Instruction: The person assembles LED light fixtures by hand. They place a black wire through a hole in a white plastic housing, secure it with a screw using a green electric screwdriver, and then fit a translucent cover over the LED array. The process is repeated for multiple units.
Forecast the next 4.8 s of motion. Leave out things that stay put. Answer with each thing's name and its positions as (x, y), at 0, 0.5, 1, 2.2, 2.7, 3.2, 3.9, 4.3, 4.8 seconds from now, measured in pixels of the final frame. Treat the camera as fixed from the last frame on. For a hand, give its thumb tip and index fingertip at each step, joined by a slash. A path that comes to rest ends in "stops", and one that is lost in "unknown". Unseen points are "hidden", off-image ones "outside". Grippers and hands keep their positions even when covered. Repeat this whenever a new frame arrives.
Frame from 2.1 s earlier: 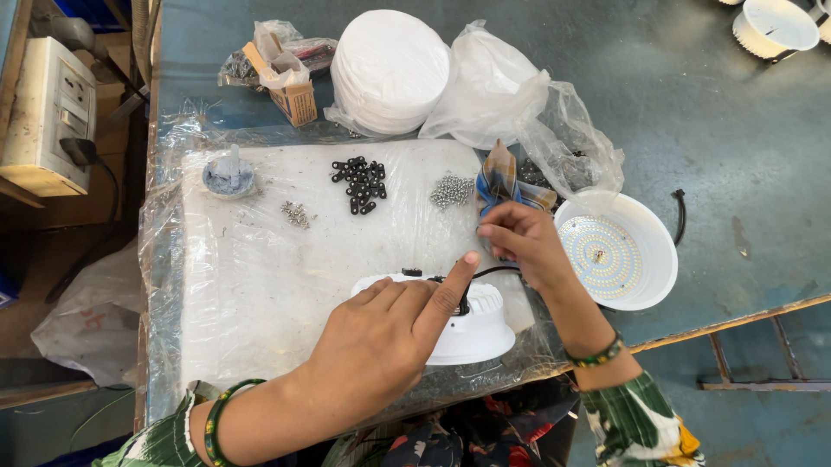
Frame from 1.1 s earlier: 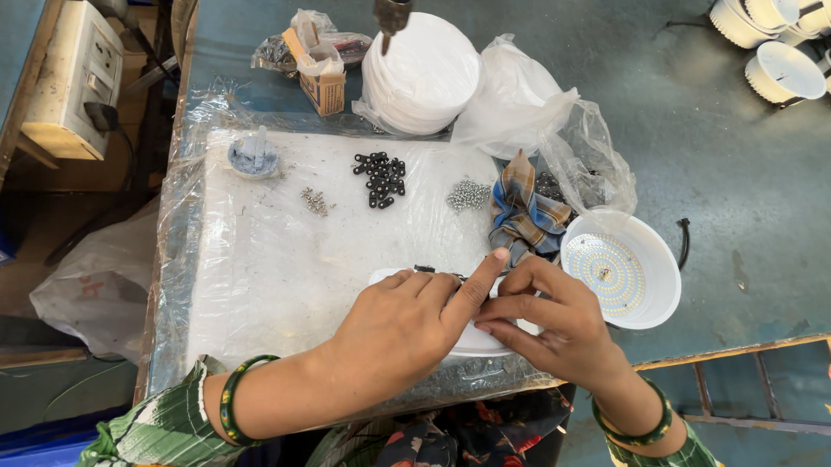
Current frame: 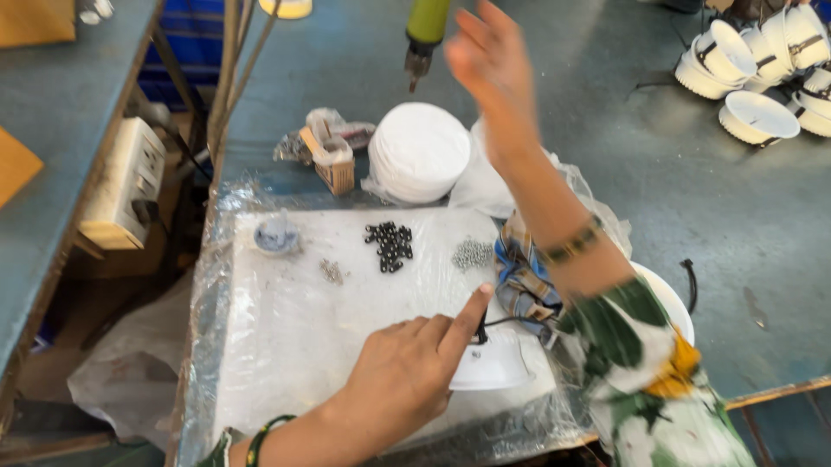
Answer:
white round LED housing with black cable: (467, 353) (482, 361) (483, 369) stops
green electric screwdriver: (427, 23) (569, 87) (693, 331) (690, 341) (682, 341) (661, 352) (661, 345) (643, 332) (758, 262)
left hand: (436, 367)/(480, 285) (440, 365)/(480, 287) (443, 368)/(485, 289) (446, 367)/(484, 286) (449, 367)/(485, 288) (449, 365)/(486, 286) (448, 363)/(483, 285) (452, 359)/(485, 285) (442, 362)/(483, 293)
right hand: (452, 32)/outside (684, 10)/outside (805, 345)/(748, 337) outside/(800, 268) outside/(750, 290) (788, 334)/(695, 270) outside/(677, 245) outside/(638, 256) outside/(721, 205)

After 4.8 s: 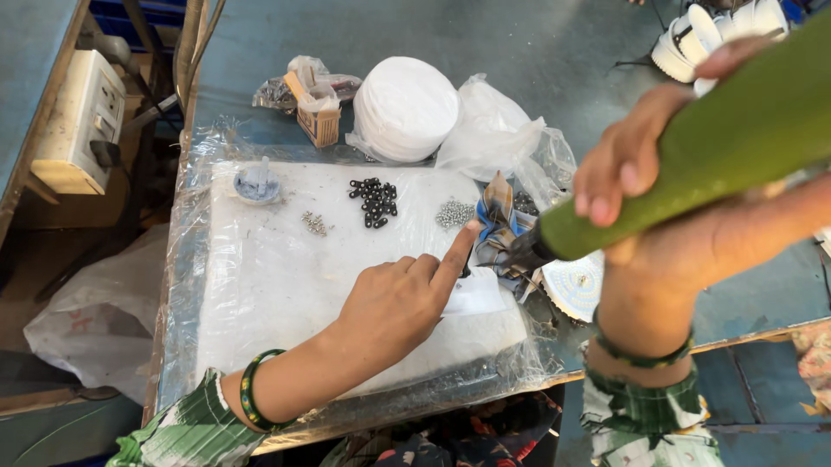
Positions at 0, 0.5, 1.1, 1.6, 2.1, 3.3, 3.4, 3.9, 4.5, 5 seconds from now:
white round LED housing with black cable: (461, 293) (438, 286) (486, 258) (439, 267) (432, 257) (442, 274) (446, 280) (447, 300) (433, 308) (435, 311)
green electric screwdriver: (695, 153) (586, 105) (447, 56) stops
left hand: (425, 287)/(466, 221) (424, 286)/(433, 234) (441, 281)/(418, 213) (412, 284)/(402, 223) (411, 247)/(445, 206) (419, 282)/(459, 233) (424, 287)/(461, 237) (419, 315)/(457, 256) (411, 308)/(451, 257) (383, 331)/(434, 255)
right hand: (825, 171)/(673, 121) (563, 187)/(570, 146) (537, 276)/(528, 253) (467, 256)/(479, 216) (452, 251)/(461, 210) (461, 277)/(463, 238) (455, 302)/(471, 247) (470, 274)/(471, 268) (447, 273)/(455, 277) (466, 260)/(461, 256)

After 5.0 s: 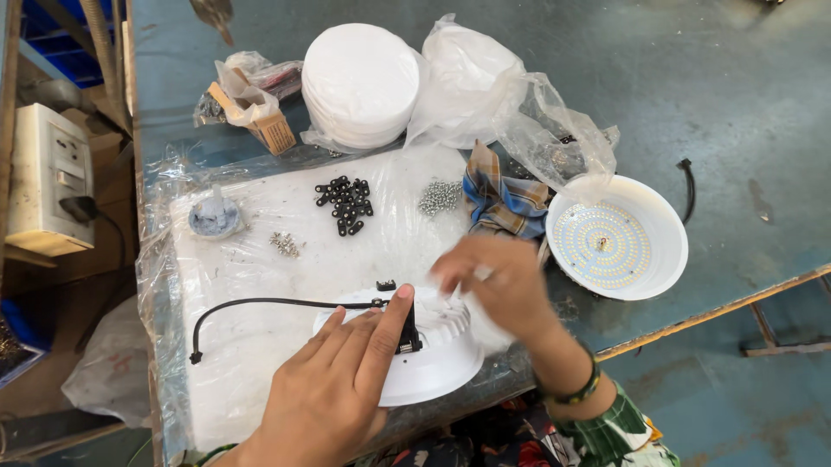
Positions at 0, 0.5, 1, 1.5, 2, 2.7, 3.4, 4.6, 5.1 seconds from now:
white round LED housing with black cable: (413, 348) (419, 335) (425, 330) (428, 338) (429, 343) (425, 341) (432, 326) (410, 286) (405, 287)
green electric screwdriver: (214, 16) (214, 16) (214, 16) (214, 16) (214, 16) (214, 16) (214, 16) outside (553, 30)
small silver screw: hidden (445, 208) (457, 212) (482, 311) (460, 337) hidden hidden hidden hidden
left hand: (360, 376)/(396, 286) (390, 348)/(419, 270) (406, 333)/(428, 254) (425, 338)/(442, 261) (432, 344)/(443, 269) (429, 337)/(438, 255) (412, 324)/(423, 238) (377, 305)/(396, 208) (378, 311)/(393, 210)
right hand: (451, 267)/(445, 263) (450, 213)/(452, 209) (462, 211)/(467, 207) (493, 312)/(490, 308) (468, 345)/(463, 333) (460, 320)/(458, 316) (446, 309)/(448, 301) outside (472, 115)/(457, 95)

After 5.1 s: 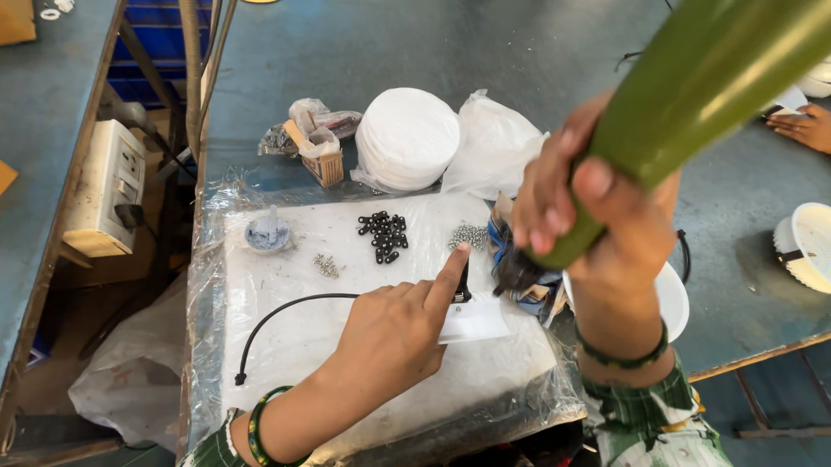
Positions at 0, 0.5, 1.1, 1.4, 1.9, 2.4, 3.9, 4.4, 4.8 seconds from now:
white round LED housing with black cable: (457, 317) (460, 323) (461, 325) (462, 325) (460, 323) (465, 322) (212, 453) outside outside
green electric screwdriver: (656, 123) (648, 155) (642, 164) (643, 167) (650, 168) (638, 166) (542, 46) stops
left hand: (426, 338)/(456, 246) (429, 334)/(459, 248) (430, 336)/(457, 250) (430, 337)/(457, 250) (429, 334)/(457, 247) (429, 327)/(459, 245) outside outside outside
right hand: (594, 171)/(571, 157) (535, 230)/(532, 216) (518, 236)/(521, 222) (515, 240)/(526, 227) (515, 238)/(530, 225) (503, 239)/(525, 223) (594, 233)/(588, 194) (358, 392)/(330, 372) (306, 392)/(295, 378)

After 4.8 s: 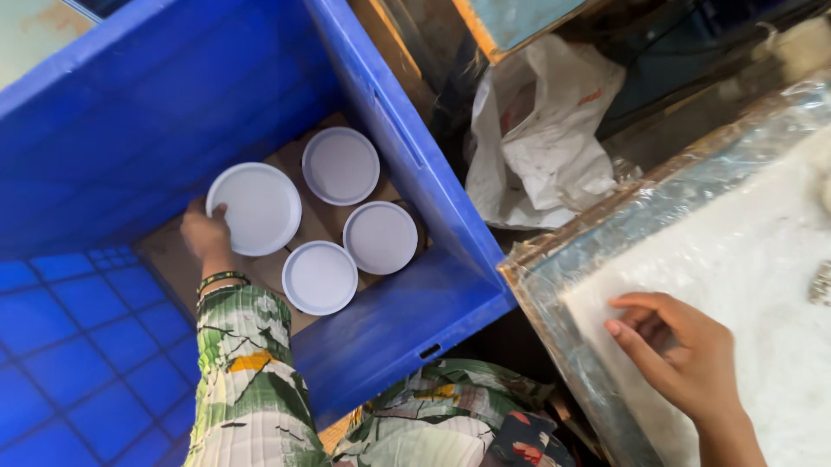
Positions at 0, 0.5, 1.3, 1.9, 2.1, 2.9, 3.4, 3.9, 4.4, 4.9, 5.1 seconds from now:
left hand: (228, 198)/(205, 184) (251, 214)/(239, 217) unknown
right hand: (613, 323)/(618, 302) (594, 325)/(610, 307) outside outside outside outside outside outside outside outside outside

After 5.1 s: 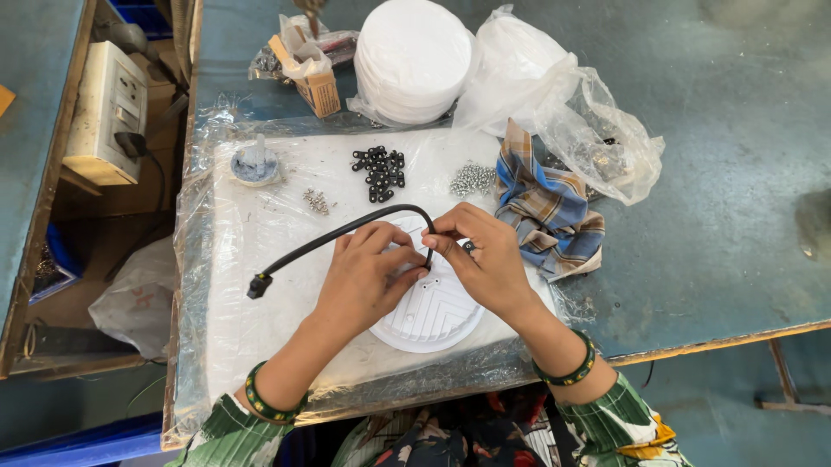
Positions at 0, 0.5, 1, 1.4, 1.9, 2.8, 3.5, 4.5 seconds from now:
white round LED housing with black cable: (425, 284) (431, 282) (430, 286) (428, 290) (429, 279) (434, 269) (443, 269) (430, 269)
left hand: (420, 277)/(416, 264) (436, 266)/(424, 256) (428, 274)/(412, 268) (415, 280)/(420, 268) (391, 287)/(422, 271) (416, 258)/(413, 250) (451, 257)/(451, 241) (432, 265)/(435, 242)
right hand: (426, 239)/(432, 232) (430, 241)/(437, 232) (420, 254)/(423, 242) (458, 273)/(454, 260) (462, 278)/(443, 267) (477, 261)/(451, 256) (482, 279)/(464, 258) (452, 279)/(449, 267)

